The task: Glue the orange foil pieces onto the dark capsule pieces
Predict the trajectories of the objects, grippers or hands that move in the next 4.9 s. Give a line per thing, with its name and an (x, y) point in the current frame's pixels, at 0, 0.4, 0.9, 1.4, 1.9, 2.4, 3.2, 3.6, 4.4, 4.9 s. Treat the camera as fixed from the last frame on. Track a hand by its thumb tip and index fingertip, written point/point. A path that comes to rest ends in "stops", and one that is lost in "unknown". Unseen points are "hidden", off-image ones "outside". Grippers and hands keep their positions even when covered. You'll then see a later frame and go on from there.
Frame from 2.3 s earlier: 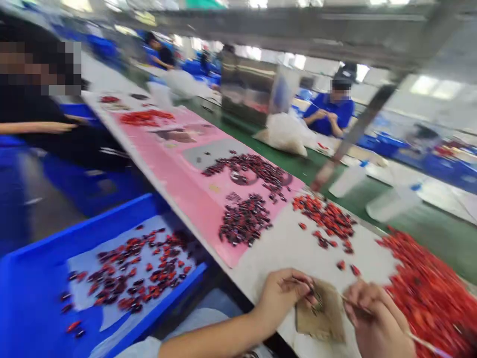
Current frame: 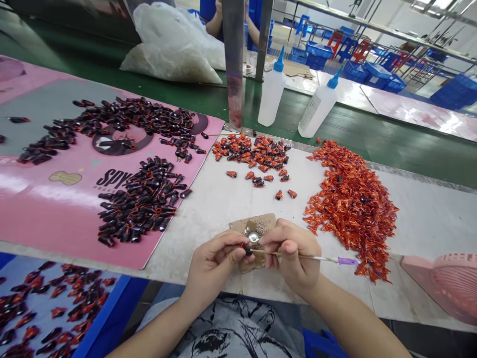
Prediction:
thin wooden glue stick with purple band: (304, 257) (308, 247) (308, 254) (326, 250) (347, 210) (320, 221) (292, 256) (308, 262) (307, 278) (309, 274)
dark capsule piece: (247, 249) (247, 249) (246, 246) (249, 248) (249, 251) (246, 253) (239, 243) (264, 241) (267, 258) (269, 270)
orange foil piece: hidden hidden hidden hidden hidden hidden (255, 235) (270, 237) (276, 262) (273, 269)
left hand: (249, 247)/(249, 244) (247, 247)/(248, 243) (249, 246)/(250, 242) (250, 248)/(252, 243) (250, 249)/(250, 244) (247, 252)/(249, 248) (235, 239)/(248, 234) (266, 242)/(266, 234) (273, 263)/(270, 277) (270, 299)/(247, 275)
right hand: (289, 240)/(258, 248) (281, 226)/(260, 239) (289, 236)/(262, 247) (331, 230)/(282, 235) (321, 192)/(322, 198) (317, 215)/(312, 220) (259, 245)/(254, 239) (273, 249)/(271, 241) (272, 266)/(276, 283) (275, 273)/(274, 279)

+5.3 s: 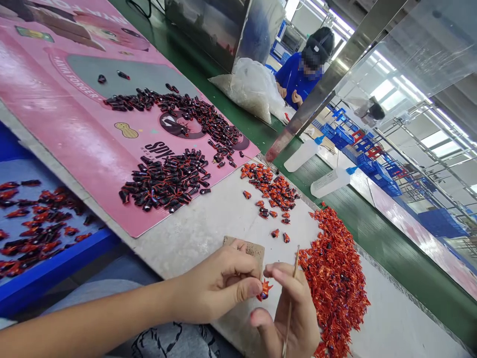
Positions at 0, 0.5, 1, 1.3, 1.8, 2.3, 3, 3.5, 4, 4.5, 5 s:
thin wooden glue stick with purple band: (290, 308) (277, 319) (292, 317) (303, 309) (303, 293) (299, 296) (279, 281) (272, 286) (286, 298) (282, 299) (284, 290)
dark capsule piece: (260, 288) (263, 296) (258, 271) (265, 259) hidden hidden hidden hidden hidden hidden hidden
orange foil piece: (265, 289) (270, 297) (255, 271) (263, 258) hidden hidden hidden hidden hidden hidden hidden
dark capsule piece: hidden hidden hidden hidden hidden hidden (222, 255) (228, 253) (233, 261) stops
left hand: (272, 284)/(238, 302) (266, 294)/(243, 310) (269, 253)/(248, 284) (270, 241)/(250, 266) (232, 200)/(236, 197) (204, 194)/(211, 203) (227, 253)/(227, 247) (232, 253)/(233, 243) (236, 260)/(238, 255) (237, 263)/(237, 258) (236, 259)/(235, 256)
right hand: (256, 316)/(265, 278) (266, 308)/(252, 312) (294, 304)/(256, 304) (304, 283)/(270, 292) (298, 256)/(275, 259) (289, 255)/(261, 259) (270, 247)/(250, 269) (264, 252)/(247, 278) (290, 269)/(260, 290) (272, 272)/(249, 294) (275, 260)/(254, 281)

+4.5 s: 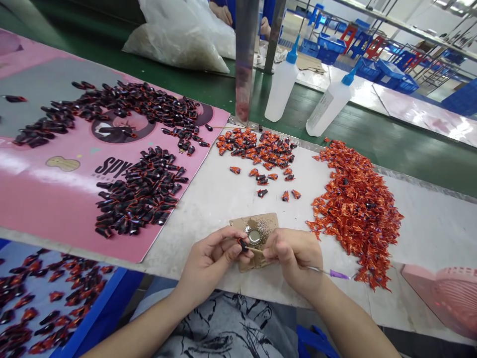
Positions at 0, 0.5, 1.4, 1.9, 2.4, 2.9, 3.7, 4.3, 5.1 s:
thin wooden glue stick with purple band: (304, 265) (305, 253) (302, 260) (302, 261) (302, 262) (399, 227) (333, 212) (299, 252) (307, 284)
dark capsule piece: (244, 245) (241, 244) (246, 248) (246, 250) (247, 250) (246, 250) (240, 256) (247, 241) (260, 256)
left hand: (246, 244)/(246, 239) (242, 241)/(243, 237) (247, 245)/(249, 242) (250, 246)/(250, 243) (251, 248)/(251, 244) (249, 249)/(251, 244) (241, 253)/(242, 243) (250, 237)/(250, 228) (262, 256)/(270, 251)
right hand: (279, 246)/(269, 269) (282, 228)/(273, 253) (291, 243)/(273, 266) (290, 244)/(272, 267) (289, 244)/(273, 270) outside/(357, 182) (321, 207)/(327, 211) (266, 231)/(263, 229) (265, 256)/(259, 251)

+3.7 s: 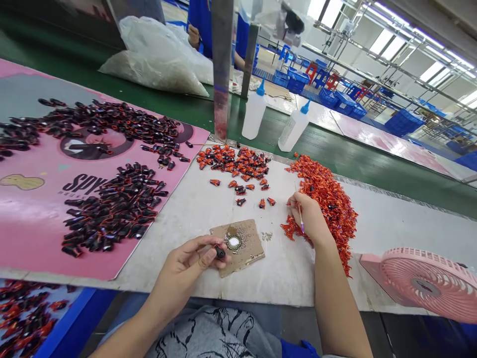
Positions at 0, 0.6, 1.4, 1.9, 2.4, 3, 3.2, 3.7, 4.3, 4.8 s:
thin wooden glue stick with purple band: (300, 212) (269, 243) (272, 261) (262, 266) (263, 256) (261, 257) (261, 258) (259, 261) (264, 255) (267, 252)
dark capsule piece: (220, 253) (225, 235) (235, 245) (235, 255) (235, 244) (239, 250) (241, 253) (241, 262) (235, 246) (234, 245)
orange foil piece: hidden hidden (240, 245) (240, 254) (240, 245) (244, 247) (248, 250) (247, 258) (240, 247) (241, 243)
left hand: (220, 248)/(222, 242) (227, 229)/(228, 226) (238, 246)/(243, 239) (226, 246)/(243, 250) (239, 245)/(238, 236) (235, 250)/(238, 260) (238, 255)/(240, 264) (238, 265)/(242, 277) (236, 247)/(234, 267) (228, 250)/(241, 243)
right hand: (291, 209)/(294, 212) (243, 230)/(239, 228) (241, 247)/(234, 240) (240, 252)/(228, 254) (240, 246)/(230, 240) (241, 256)/(242, 262) (242, 258)/(239, 265) (241, 268)/(246, 275) (241, 251)/(230, 239) (242, 252)/(234, 239)

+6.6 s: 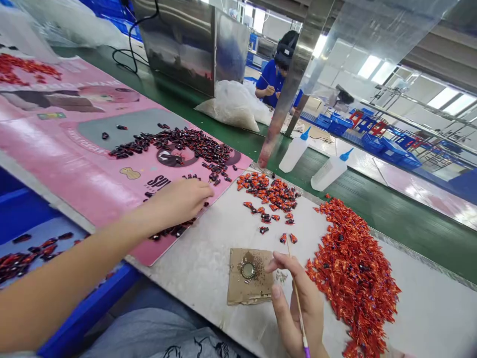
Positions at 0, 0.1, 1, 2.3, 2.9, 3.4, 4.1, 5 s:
thin wooden glue stick with purple band: (297, 296) (298, 302) (279, 294) (285, 286) (288, 288) (288, 276) (282, 269) (289, 279)
dark capsule piece: hidden hidden (228, 246) (230, 259) (234, 256) (235, 257) (237, 260) (242, 266)
right hand: (279, 284)/(276, 256) (286, 292)/(273, 258) (269, 282)/(258, 294) (275, 274)/(263, 286) (264, 268)/(262, 279) (267, 266)/(260, 271) (263, 262)/(261, 274) (268, 267)/(257, 276)

